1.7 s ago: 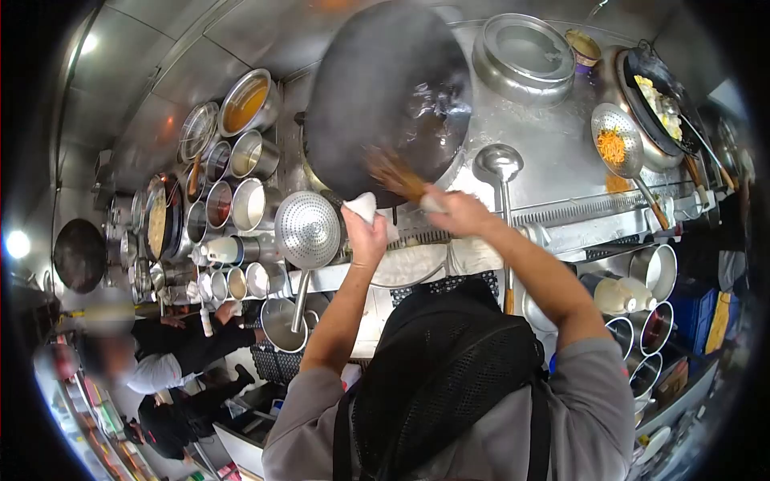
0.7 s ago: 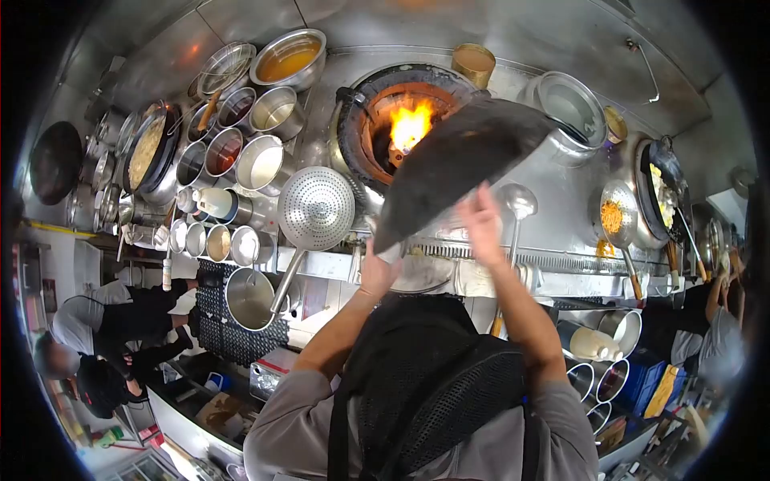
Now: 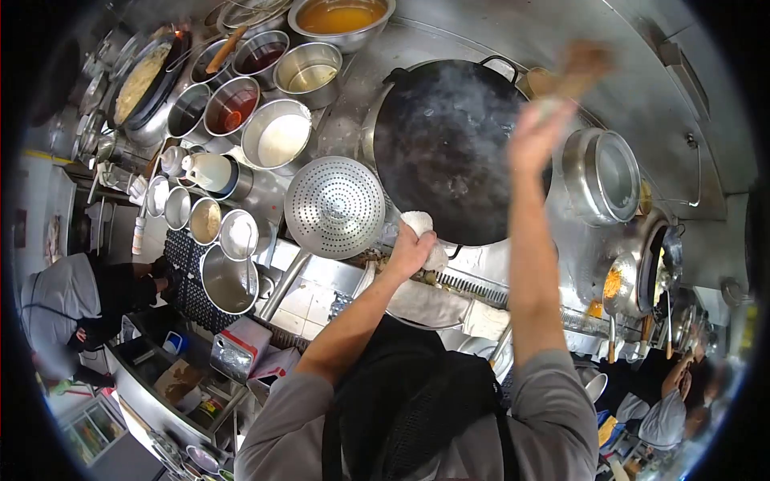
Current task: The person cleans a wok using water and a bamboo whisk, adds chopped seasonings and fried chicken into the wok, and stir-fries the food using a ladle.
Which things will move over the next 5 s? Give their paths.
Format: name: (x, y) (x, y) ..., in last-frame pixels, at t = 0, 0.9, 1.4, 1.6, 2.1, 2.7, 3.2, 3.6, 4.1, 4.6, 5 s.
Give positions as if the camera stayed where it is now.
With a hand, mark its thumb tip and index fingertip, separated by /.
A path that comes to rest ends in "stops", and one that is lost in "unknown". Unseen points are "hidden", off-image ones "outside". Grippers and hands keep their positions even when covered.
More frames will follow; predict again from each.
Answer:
bamboo whisk: (570, 79) (617, 224) (495, 294) (494, 300) (496, 293) (497, 285) (497, 285) (497, 285) hidden hidden hidden
small white cloth: (423, 237) (351, 291) (347, 273) stops
long steel ladle with wooden handle: (503, 340) (503, 340) (503, 340) (510, 336) (524, 327) (537, 318) (590, 274) (438, 92) (466, 120) (518, 216) (535, 256)
left hand: (428, 234)/(418, 220) (355, 295)/(350, 268) (352, 315)/(315, 307) (348, 367)/(320, 363) (376, 437)/(373, 442) (322, 389)/(313, 388) (338, 364)/(328, 359) (292, 321)/(292, 321) (292, 347)/(295, 348) (330, 383)/(323, 380) (334, 374)/(324, 368)
right hand: (530, 110)/(565, 100) (583, 249)/(605, 241) (486, 313)/(497, 298) (489, 312)/(494, 300) (504, 281)/(511, 270) (537, 306)/(552, 291) (587, 265)/(606, 240) (424, 154)/(449, 123) (432, 169)/(449, 143) (460, 251)/(464, 230) (489, 268)/(491, 253)

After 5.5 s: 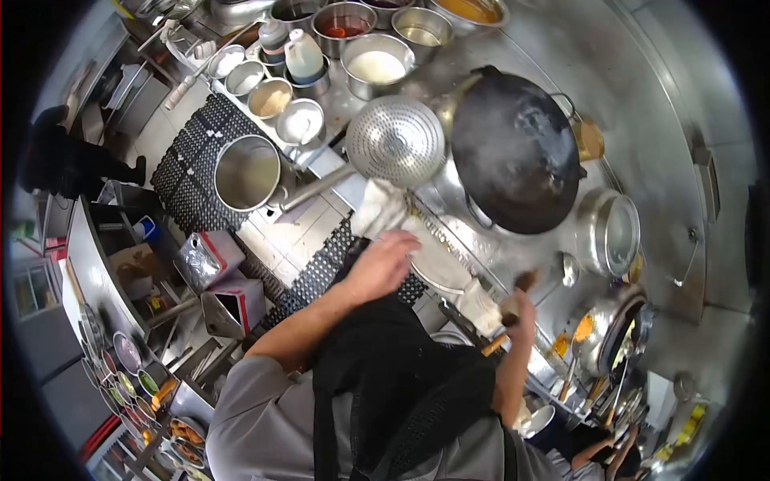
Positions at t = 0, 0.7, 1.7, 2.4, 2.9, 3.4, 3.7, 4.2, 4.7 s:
bamboo whisk: (520, 295) (523, 189) (498, 270) stops
long steel ladle with wooden handle: (533, 307) (533, 307) (533, 307) hidden hidden (540, 247) (548, 252) (590, 262) (586, 243)
small steel bowl: (232, 459) (232, 459) (232, 459) (232, 459) (232, 458) (193, 405) (400, 201) (562, 133) (559, 148)
chopped orange-red seasonings: (234, 459) (234, 459) (234, 459) (234, 459) (236, 454) (190, 394) (379, 175) (543, 175) (519, 175)
left hand: (408, 261)/(418, 248) (474, 221)/(478, 216) (467, 206)/(475, 194) (272, 339)/(264, 334) (244, 463)/(253, 463) (205, 425)/(201, 422) (366, 228)/(360, 220) (528, 130)/(537, 127) (526, 144)/(534, 137)
right hand: (518, 293)/(516, 290) (537, 186)/(537, 171) (486, 280)/(505, 281) (496, 274)/(511, 254) (423, 274)/(430, 251) (528, 265)/(542, 247) (544, 274)/(556, 259) (597, 299)/(602, 282) (599, 279)/(603, 259)

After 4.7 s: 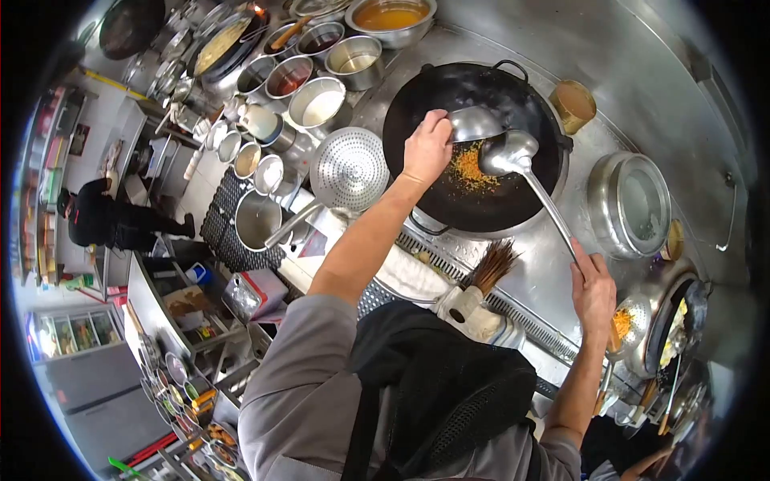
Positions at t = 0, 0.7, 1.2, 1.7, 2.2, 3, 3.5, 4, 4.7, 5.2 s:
small white cloth: (343, 231) (343, 231) (343, 231) (343, 231) (343, 231) (343, 231) (343, 231) (343, 231) (350, 233) (391, 230)
long steel ladle with wooden handle: (559, 226) (519, 233) (516, 232) (513, 230) (492, 248) (558, 227) (497, 175) (549, 257) (518, 183) (534, 231)
small steel bowl: (470, 125) (252, 431) (287, 480) (287, 480) (287, 480) (287, 480) (287, 480) (287, 480) hidden hidden
round steel bowl: (224, 440) (224, 440) (224, 440) (228, 422) (295, 286) (493, 130) (202, 327) (220, 436) (214, 436) hidden
chopped orange-red seasonings: (472, 168) (472, 168) (474, 175) (465, 188) (481, 187) (454, 189) (454, 189) (454, 189) (454, 189) (441, 189)
golden fried chicken pieces: (224, 439) (224, 439) (224, 439) (229, 420) (305, 267) (489, 167) (451, 179) (451, 179) (465, 135) (457, 172)
left hand: (439, 135)/(439, 125) (262, 432)/(264, 433) (244, 449)/(251, 440) (241, 421)/(241, 416) (303, 306)/(296, 292) (435, 140)/(434, 132) (251, 294)/(247, 291) (232, 419)/(238, 415) (353, 238)/(337, 219) (383, 210)/(399, 212)
right hand: (578, 269)/(577, 241) (512, 261)/(513, 233) (506, 209)/(504, 188) (516, 257)/(521, 234) (506, 274)/(507, 249) (574, 270)/(574, 245) (510, 206)/(507, 184) (568, 309)/(564, 275) (515, 198)/(525, 181) (556, 271)/(549, 246)

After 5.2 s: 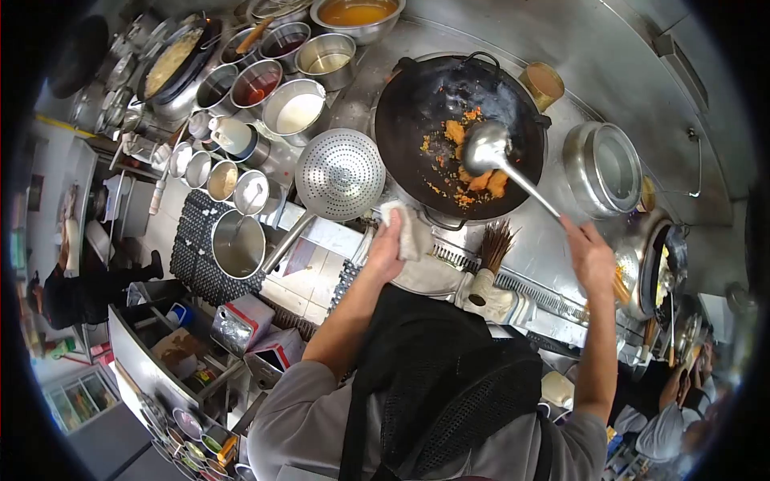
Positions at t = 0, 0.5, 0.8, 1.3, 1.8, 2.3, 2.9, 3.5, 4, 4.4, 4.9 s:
large black wok: (460, 137) (462, 136) (464, 137) (460, 164) (450, 195) (458, 166) (443, 193) (443, 199) (459, 182) (457, 178) (472, 133)
small white cloth: (405, 230) (436, 218) (438, 218) (436, 265) (415, 283) (422, 255) (407, 294) (409, 304) (426, 263) (423, 266) (409, 275)
long steel ladle with wooden handle: (547, 208) (518, 190) (536, 232) (520, 260) (528, 302) (518, 275) (514, 274) (511, 255) (526, 272) (519, 267) (557, 233)
chopped orange-red seasonings: (450, 180) (460, 180) (469, 188) hidden hidden hidden hidden hidden hidden hidden hidden
golden fried chicken pieces: (476, 162) (443, 123) (442, 133) (466, 167) (450, 209) (460, 166) (458, 161) (466, 146) (452, 191) (454, 172) (481, 97)
left hand: (396, 210)/(409, 210) (445, 209)/(445, 202) (445, 212)/(444, 206) (441, 264)/(440, 254) (427, 271)/(431, 260) (427, 258)/(427, 247) (418, 278)/(417, 266) (420, 291)/(418, 271) (430, 269)/(434, 262) (430, 262)/(434, 254) (420, 274)/(416, 242)
right hand: (574, 240)/(565, 220) (531, 224)/(531, 203) (537, 268)/(544, 246) (533, 297)/(534, 273) (558, 336)/(555, 307) (542, 316)/(541, 289) (534, 308)/(534, 283) (526, 297)/(528, 273) (548, 310)/(545, 284) (522, 318)/(533, 294) (533, 273)/(560, 249)

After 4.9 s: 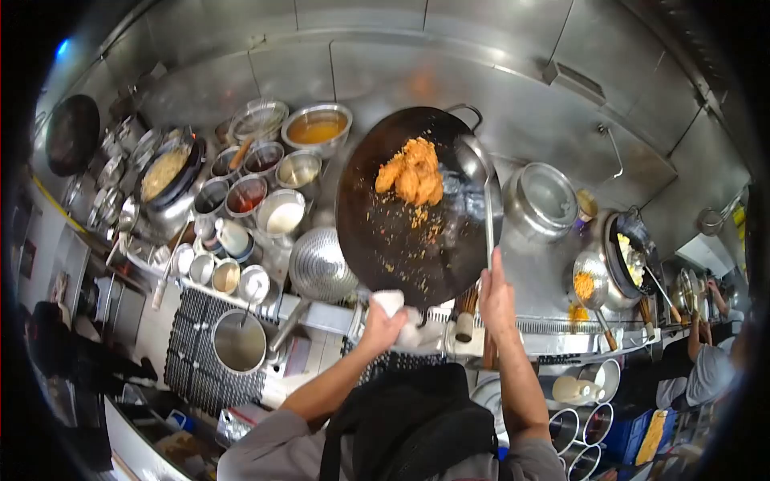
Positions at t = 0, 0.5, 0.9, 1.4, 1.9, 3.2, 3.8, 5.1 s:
large black wok: (417, 206) (421, 252) (412, 240) (422, 249) (420, 243) (413, 231) (440, 248) (409, 221)
small white cloth: (396, 314) (388, 314) (380, 305) (379, 309) (395, 297) (376, 308) (401, 309) (380, 303)
long steel ladle with wooden handle: (490, 240) (425, 266) (422, 257) (436, 267) (468, 255) (454, 264) (468, 261) (475, 227)
golden fried chicken pieces: (411, 172) (401, 236) (401, 214) (418, 226) (438, 215) (423, 217) (447, 216) (440, 176)
left hand: (404, 308)/(394, 286) (394, 303)/(399, 299) (383, 300)/(381, 287) (386, 305)/(387, 293) (398, 289)/(401, 284) (386, 312)/(376, 292) (408, 304)/(410, 296) (384, 300)/(370, 278)
right hand: (485, 276)/(497, 250) (467, 288)/(456, 289) (480, 299)/(473, 292) (463, 294)/(456, 292) (487, 297)/(480, 289) (473, 302)/(464, 295) (475, 291)/(470, 289) (484, 257)/(475, 248)

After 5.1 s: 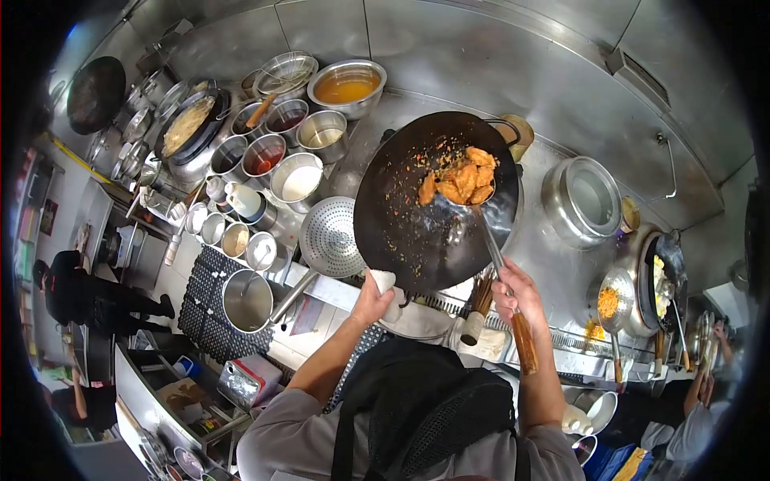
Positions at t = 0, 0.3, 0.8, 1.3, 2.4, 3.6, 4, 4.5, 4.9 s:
large black wok: (436, 201) (440, 212) (448, 214) (445, 191) stops
small white cloth: (386, 291) (397, 291) (391, 282) (386, 261) (350, 291) hidden hidden hidden hidden
long steel ladle with wooden handle: (494, 255) (482, 234) (502, 268) (459, 301) (434, 267) (485, 347) (485, 347) (485, 347) hidden
golden fried chicken pieces: (462, 179) (460, 168) (485, 190) (467, 213) (436, 198) (466, 240) (466, 240) (466, 240) hidden
white square dish of pale food: hidden hidden hidden hidden hidden (623, 479) (614, 475) (611, 479) outside
left hand: (391, 288)/(380, 262) (404, 287)/(402, 273) (400, 282)/(399, 273) (392, 254)/(394, 252) (338, 302)/(339, 280) (615, 459)/(619, 453) (636, 465)/(627, 472) (633, 466)/(630, 466) outside
right hand: (505, 271)/(498, 255) (486, 252)/(484, 235) (503, 309)/(503, 288) (452, 309)/(453, 295) (433, 278)/(429, 284) outside outside outside outside

